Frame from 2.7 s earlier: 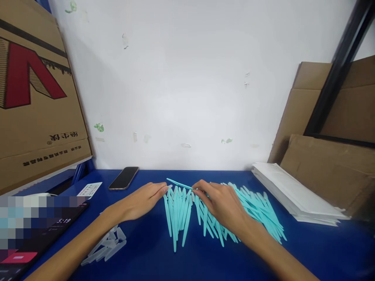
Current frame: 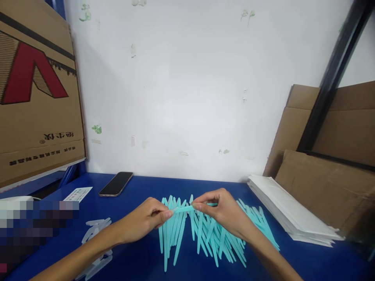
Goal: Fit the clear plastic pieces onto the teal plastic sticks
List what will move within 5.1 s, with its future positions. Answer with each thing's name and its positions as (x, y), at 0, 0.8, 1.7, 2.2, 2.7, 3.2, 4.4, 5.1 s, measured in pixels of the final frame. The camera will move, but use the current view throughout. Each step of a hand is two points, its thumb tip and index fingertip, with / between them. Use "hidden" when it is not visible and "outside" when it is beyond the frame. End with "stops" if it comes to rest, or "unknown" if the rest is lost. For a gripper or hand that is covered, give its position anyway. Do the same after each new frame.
teal plastic stick: (187, 208) (222, 200) hidden hidden hidden hidden hidden hidden
clear plastic cap: (171, 211) (213, 193) hidden hidden hidden hidden hidden hidden
teal plastic stick: (179, 239) (179, 239) (179, 239) (181, 238) (189, 208) (180, 208) (181, 199) (175, 204)
clear plastic cap: hidden hidden hidden (127, 231) (153, 197) (159, 191) (167, 197) (161, 202)
left hand: (175, 214)/(155, 226) (167, 205)/(155, 217) (98, 254)/(118, 240) (129, 234)/(127, 235) (157, 199)/(155, 202) (160, 191)/(159, 194) (172, 198)/(172, 202) (172, 203)/(173, 208)
right hand: (195, 203)/(192, 207) (224, 204)/(225, 203) (177, 235)/(191, 247) (185, 237)/(195, 246) (196, 212)/(199, 221) (194, 204)/(193, 207) (196, 193)/(194, 197) (190, 199)/(188, 203)

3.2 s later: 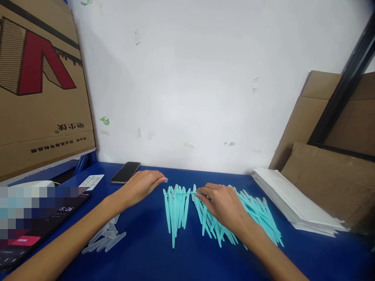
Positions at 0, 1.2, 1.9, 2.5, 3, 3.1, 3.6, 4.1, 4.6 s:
teal plastic stick: (187, 194) (190, 184) (184, 189) (186, 191) (204, 187) (209, 187) hidden hidden hidden
clear plastic cap: (166, 180) (174, 185) (168, 189) (170, 189) (196, 176) (204, 177) hidden hidden hidden
clear plastic cap: hidden hidden hidden hidden hidden hidden hidden (119, 237) (141, 220)
left hand: (167, 179)/(166, 182) (179, 186)/(179, 189) (178, 191)/(180, 195) (180, 192)/(181, 195) (176, 186)/(176, 185) (173, 188)/(166, 198) (152, 217)/(146, 219) (116, 245)/(127, 229) (145, 222)/(144, 219)
right hand: (199, 192)/(198, 195) (202, 181)/(200, 186) (196, 187)/(194, 191) (194, 194)/(195, 200) (202, 187)/(210, 203) (208, 187)/(217, 204) (214, 195)/(223, 204) (195, 192)/(206, 208) (188, 207)/(198, 217)

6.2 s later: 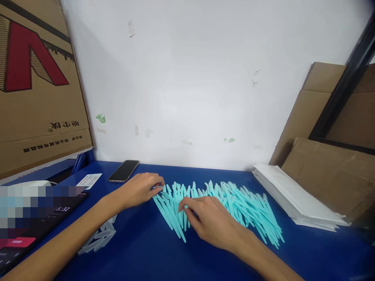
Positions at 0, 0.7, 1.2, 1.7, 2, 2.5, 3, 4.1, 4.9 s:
teal plastic stick: (179, 199) (187, 185) (187, 186) (189, 191) (184, 189) (191, 184) (189, 184) (189, 179) (188, 185)
clear plastic cap: (158, 186) (159, 185) (160, 186) (161, 188) (161, 188) (165, 189) (169, 192) (169, 182) (169, 182)
left hand: (163, 188)/(162, 190) (163, 186)/(162, 188) (164, 187)/(163, 190) (165, 189)/(164, 192) (165, 189)/(164, 192) (168, 190)/(167, 192) (172, 193)/(171, 195) (174, 180)/(174, 182) (174, 182)/(173, 185)
right hand: (190, 209)/(181, 212) (201, 184)/(194, 182) (202, 184)/(194, 182) (203, 182)/(195, 182) (201, 179)/(197, 186) (205, 172)/(203, 181) (208, 170)/(206, 177) (205, 171)/(207, 184) (200, 184)/(206, 197)

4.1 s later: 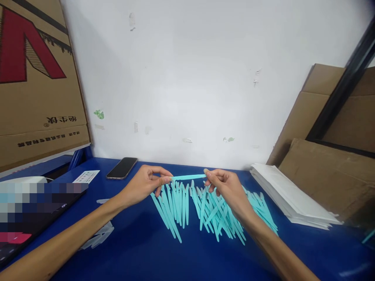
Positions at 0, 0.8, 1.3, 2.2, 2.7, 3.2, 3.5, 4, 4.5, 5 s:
teal plastic stick: (188, 177) (187, 183) (194, 192) hidden hidden hidden hidden hidden hidden hidden
clear plastic cap: (168, 180) (168, 180) (191, 179) (188, 192) hidden hidden hidden hidden hidden hidden
clear plastic cap: hidden hidden hidden hidden hidden hidden (103, 238) (103, 238) (102, 240) (128, 219)
left hand: (174, 177)/(173, 180) (173, 180)/(172, 182) (177, 190)/(182, 177) (174, 200)/(176, 198) (133, 220)/(133, 217) (108, 235)/(120, 222) (125, 222)/(127, 217) (128, 201)/(129, 204) (111, 231)/(111, 234) (131, 214)/(134, 216)
right hand: (205, 170)/(206, 182) (199, 182)/(205, 195) (196, 197)/(209, 210) (192, 200)/(202, 215) (175, 228)/(193, 234) (181, 236)/(192, 240) (182, 236)/(192, 239) (184, 235)/(194, 241) (184, 234)/(194, 240) (183, 232)/(192, 239)

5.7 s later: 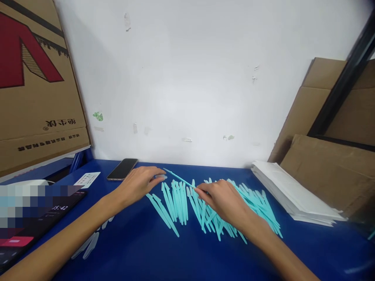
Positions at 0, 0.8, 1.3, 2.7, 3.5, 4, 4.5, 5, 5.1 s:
teal plastic stick: (183, 180) (184, 175) (182, 179) (193, 192) hidden hidden hidden hidden hidden
clear plastic cap: (163, 176) (162, 167) (164, 177) (182, 182) hidden hidden hidden hidden hidden
teal plastic stick: (158, 211) (158, 211) (158, 211) (158, 211) (158, 211) (157, 214) (171, 204) (181, 186) (181, 186)
left hand: (166, 178)/(167, 174) (164, 168)/(167, 168) (170, 177)/(172, 177) (176, 182)/(179, 180) (154, 195)/(157, 197) (147, 206)/(148, 205) (161, 197)/(158, 198) (120, 193)/(123, 190) (100, 202)/(108, 195)
right hand: (197, 189)/(206, 203) (206, 178)/(203, 182) (203, 178)/(202, 186) (195, 193)/(209, 208) (205, 185)/(215, 199) (197, 186)/(211, 206) (185, 204)/(180, 198) (194, 189)/(188, 189) (193, 189)/(188, 189)

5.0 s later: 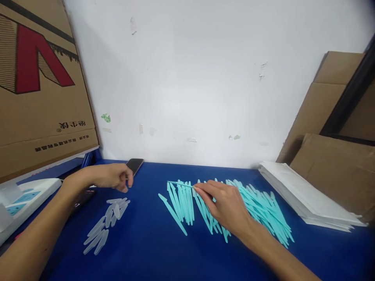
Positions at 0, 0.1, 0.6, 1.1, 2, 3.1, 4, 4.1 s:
teal plastic stick: (187, 186) (187, 186) (189, 188) (192, 180) (194, 177) (196, 175) (190, 181) (190, 181)
clear plastic cap: (114, 201) (113, 200) (122, 192) (168, 177) (170, 172) (170, 172) (173, 179) (172, 180)
left hand: (127, 192)/(130, 189) (109, 201)/(115, 193) (122, 196)/(124, 193) (170, 173)/(166, 174) (170, 172)/(167, 174) (169, 172)/(167, 172) (176, 179)/(178, 179) (176, 179)/(178, 180)
right hand: (199, 189)/(194, 189) (199, 189)/(193, 189) (199, 190)/(193, 187) (205, 186)/(197, 180) (207, 181)/(200, 176) (210, 179)/(203, 174) (203, 183)/(197, 180) (202, 183)/(196, 181)

